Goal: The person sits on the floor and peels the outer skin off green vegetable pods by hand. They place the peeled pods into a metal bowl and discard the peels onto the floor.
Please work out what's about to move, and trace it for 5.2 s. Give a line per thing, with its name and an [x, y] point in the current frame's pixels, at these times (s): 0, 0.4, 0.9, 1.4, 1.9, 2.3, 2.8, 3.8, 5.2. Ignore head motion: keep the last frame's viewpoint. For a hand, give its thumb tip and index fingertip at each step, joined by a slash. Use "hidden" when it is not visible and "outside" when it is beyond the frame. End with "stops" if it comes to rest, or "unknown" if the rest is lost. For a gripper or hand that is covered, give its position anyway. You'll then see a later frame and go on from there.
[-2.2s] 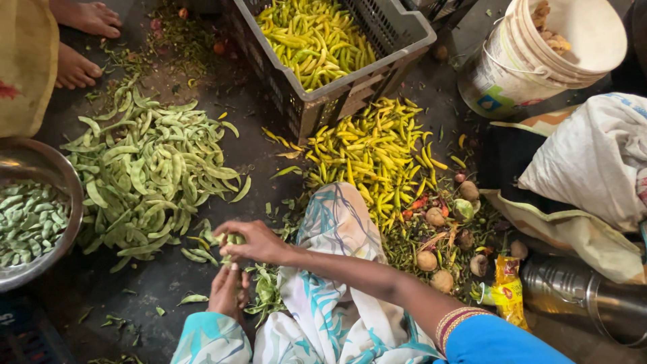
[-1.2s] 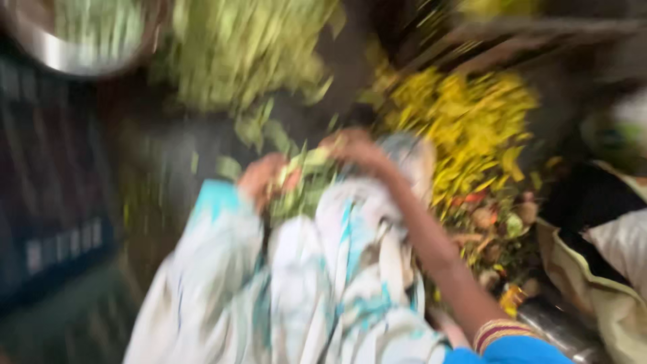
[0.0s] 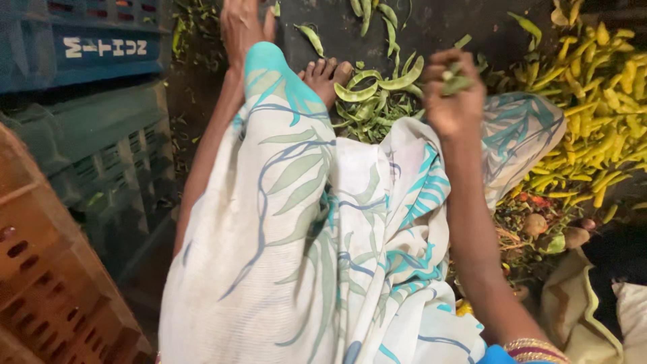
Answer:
handful of shelled green beans: [454, 80] [400, 98] hidden hidden hidden hidden hidden hidden [428, 65]
green bean pod: hidden [321, 30] [368, 42] [380, 53] [384, 24] [395, 9] [421, 29] [411, 24] [403, 47]
left hand: [278, 17]/outside [310, 38]/[307, 32] [360, 50]/[359, 54] [378, 50]/[380, 39] [378, 26]/[374, 22] [383, 4]/[391, 13] [417, 26]/[411, 21] [400, 20]/[408, 9] [398, 51]/[401, 44]
right hand: [453, 61]/[445, 67] [400, 71]/[400, 82] [373, 46]/[372, 42] [386, 58]/[384, 60] [387, 39]/[396, 28] [401, 31]/[411, 21] [422, 39]/[432, 25] [429, 27]/[417, 18] [411, 53]/[411, 52]

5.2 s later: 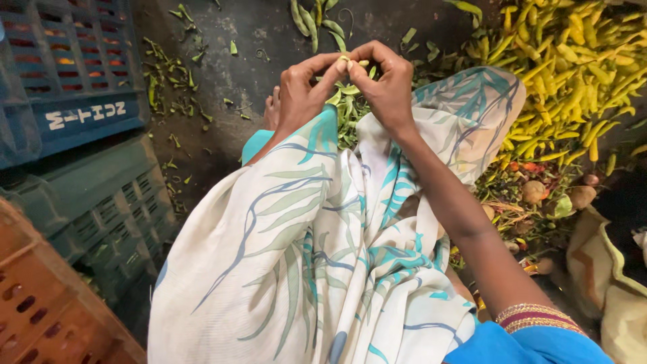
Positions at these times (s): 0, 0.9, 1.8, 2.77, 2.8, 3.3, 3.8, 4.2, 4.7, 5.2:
handful of shelled green beans: [372, 71] [367, 80] hidden hidden hidden [367, 8] hidden hidden hidden hidden
green bean pod: [345, 61] [323, 60] [346, 92] [340, 93] [339, 92] hidden hidden hidden hidden hidden
green bean pod: hidden hidden hidden hidden hidden hidden hidden [365, 37] [349, 92] [370, 81]
left hand: [340, 66]/[343, 58] [308, 36]/[324, 26] [336, 90]/[329, 85] [326, 96]/[317, 74] [326, 97]/[316, 74] [327, 101]/[319, 73] [331, 118]/[323, 88] [310, 79]/[313, 67] [345, 91]/[338, 89] [346, 103]/[329, 79]
right hand: [353, 64]/[353, 63] [347, 70]/[348, 70] [349, 95]/[347, 91] [344, 88]/[344, 89] [343, 87]/[343, 88] [366, 13]/[368, 14] [349, 21]/outside [358, 51]/[358, 45] [350, 92]/[351, 79] [378, 56]/[375, 52]

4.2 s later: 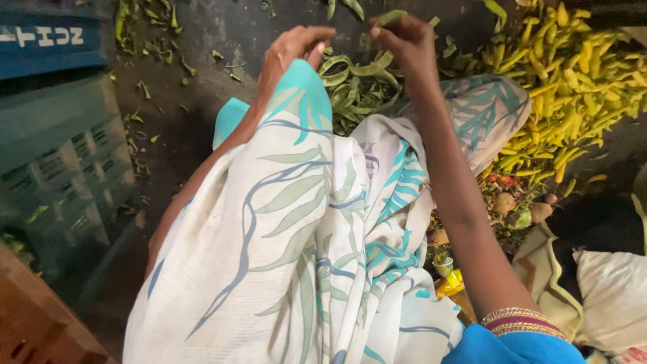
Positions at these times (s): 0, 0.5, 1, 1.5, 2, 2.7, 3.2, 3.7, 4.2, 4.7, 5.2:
green bean pod: [389, 18] [364, 77] [390, 70] [361, 74] hidden hidden hidden hidden hidden hidden hidden
green bean pod: hidden hidden hidden hidden hidden [343, 78] [361, 41] hidden hidden hidden hidden
green bean pod: hidden hidden hidden hidden hidden hidden hidden hidden outside [358, 34] [367, 39]
left hand: [325, 52]/[329, 38] [361, 74]/[353, 70] [357, 87]/[343, 56] [342, 80]/[323, 51] [343, 73]/[352, 59] [340, 50]/[348, 24] [347, 59]/[343, 57] [317, 28]/[333, 4] outside [345, 34]/[351, 37] [366, 39]/[368, 27]
right hand: [378, 32]/[379, 25] [366, 77]/[370, 63] [408, 45]/[406, 40] [385, 67]/[382, 65] [364, 23]/[374, 16] [379, 49]/[382, 28] [374, 75]/[379, 58] [416, 40]/[408, 40] [403, 23]/[393, 15] [375, 36]/[372, 30] [383, 36]/[379, 39]

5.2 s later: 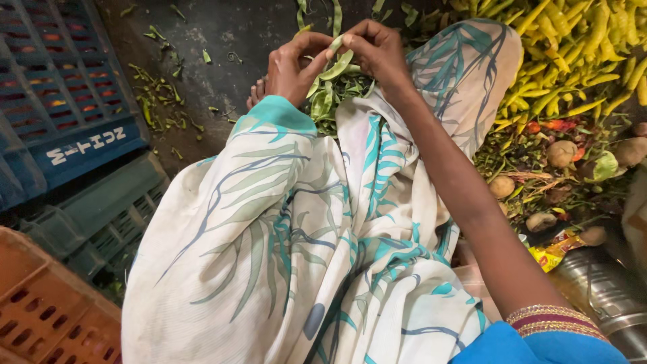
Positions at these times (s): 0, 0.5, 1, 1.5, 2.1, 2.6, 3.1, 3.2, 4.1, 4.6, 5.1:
green bean pod: [335, 47] [333, 48] [335, 44] [333, 55] [343, 59] [344, 55] [333, 59] [344, 52] [353, 31] [358, 43] outside
left hand: [330, 47]/[328, 37] [331, 57]/[327, 43] [337, 56]/[340, 42] [332, 58]/[330, 48] [331, 59]/[328, 55] [339, 67]/[337, 59] [341, 65]/[331, 60] [337, 47]/[331, 43] [344, 35]/[340, 28] [356, 42]/[349, 39] outside
right hand: [348, 37]/[348, 42] [336, 50]/[335, 45] [340, 51]/[339, 48] [334, 49]/[347, 50] [343, 72]/[352, 66] [345, 66]/[353, 63] [340, 74]/[346, 59] [343, 66]/[355, 53] [357, 39]/[360, 29] [357, 37]/[357, 32] [394, 20]/[383, 4]

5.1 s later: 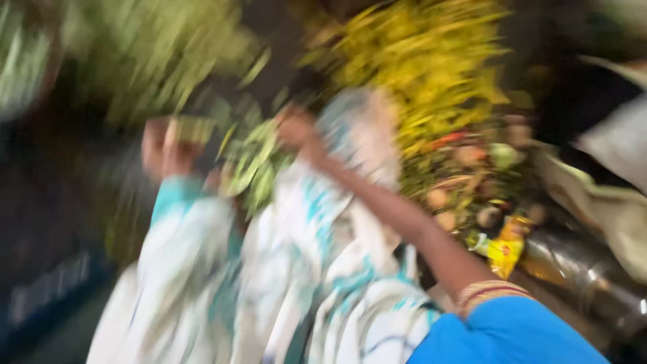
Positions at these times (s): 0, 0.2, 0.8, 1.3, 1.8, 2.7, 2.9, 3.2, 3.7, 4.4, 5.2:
green bean pod: [192, 129] [198, 128] [249, 146] [250, 154] [253, 159] [241, 148] [246, 145] [247, 151] hidden hidden hidden
green bean pod: [248, 124] [248, 124] [248, 124] [248, 124] [248, 124] [248, 124] [248, 124] [248, 124] [245, 124] [242, 141] [240, 159]
left hand: [172, 125]/[170, 125] [173, 132]/[173, 126] [246, 154]/[242, 141] [253, 160]/[250, 148] [255, 165]/[243, 145] [244, 158]/[228, 139] [247, 154]/[235, 137] [245, 159]/[240, 143] [253, 191]/[253, 171] [243, 160]/[251, 158] [244, 165]/[237, 163]
right hand: [288, 125]/[276, 118] [290, 132]/[288, 125] [271, 144]/[267, 138] [259, 149]/[259, 150] [262, 160]/[262, 154] [273, 137]/[272, 133] [255, 151]/[260, 148] [258, 157]/[261, 150] [251, 127]/[258, 118] [249, 147]/[252, 147] [246, 165]/[247, 157]

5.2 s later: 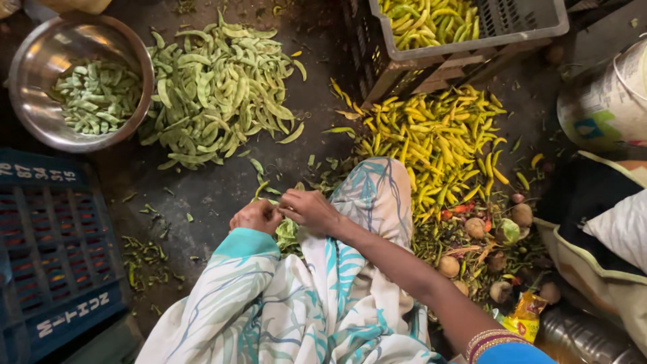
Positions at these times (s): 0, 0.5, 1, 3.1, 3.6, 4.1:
green bean pod: [277, 205] [285, 203] [293, 201] hidden hidden hidden
left hand: [277, 212]/[270, 210] [272, 218]/[267, 217] [295, 210]/[296, 210] [293, 196]/[291, 188] [262, 193]/[260, 189] [282, 205]/[283, 203]
right hand: [282, 212]/[284, 205] [325, 149]/[328, 154] [306, 182]/[303, 179] [314, 182]/[306, 189] [312, 178]/[314, 188] [289, 202]/[291, 197]

